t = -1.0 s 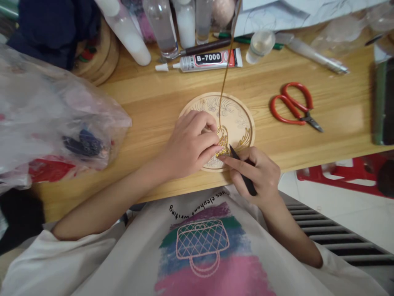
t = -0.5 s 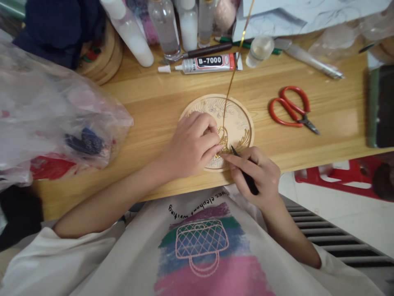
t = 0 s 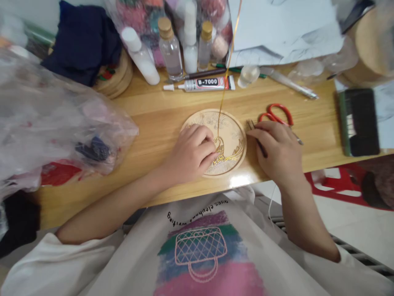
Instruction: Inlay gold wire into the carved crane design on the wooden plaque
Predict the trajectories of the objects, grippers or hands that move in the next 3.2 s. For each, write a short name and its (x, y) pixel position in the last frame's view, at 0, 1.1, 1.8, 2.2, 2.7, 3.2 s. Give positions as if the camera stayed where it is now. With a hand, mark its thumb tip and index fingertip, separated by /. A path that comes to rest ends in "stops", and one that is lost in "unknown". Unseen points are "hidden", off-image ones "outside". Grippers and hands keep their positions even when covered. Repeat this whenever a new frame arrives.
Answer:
black tweezers: (258, 139) (249, 149) stops
red-handled scissors: (279, 118) (280, 120) (311, 153) (265, 164) (263, 163) (261, 164)
gold wire: (222, 99) (210, 97) (216, 101) (216, 111) (220, 114) (222, 115)
right hand: (254, 139)/(244, 136) (273, 128)/(275, 116) (300, 127)/(305, 154) (295, 155)/(266, 162) (283, 154)/(259, 157) (280, 158)/(265, 167)

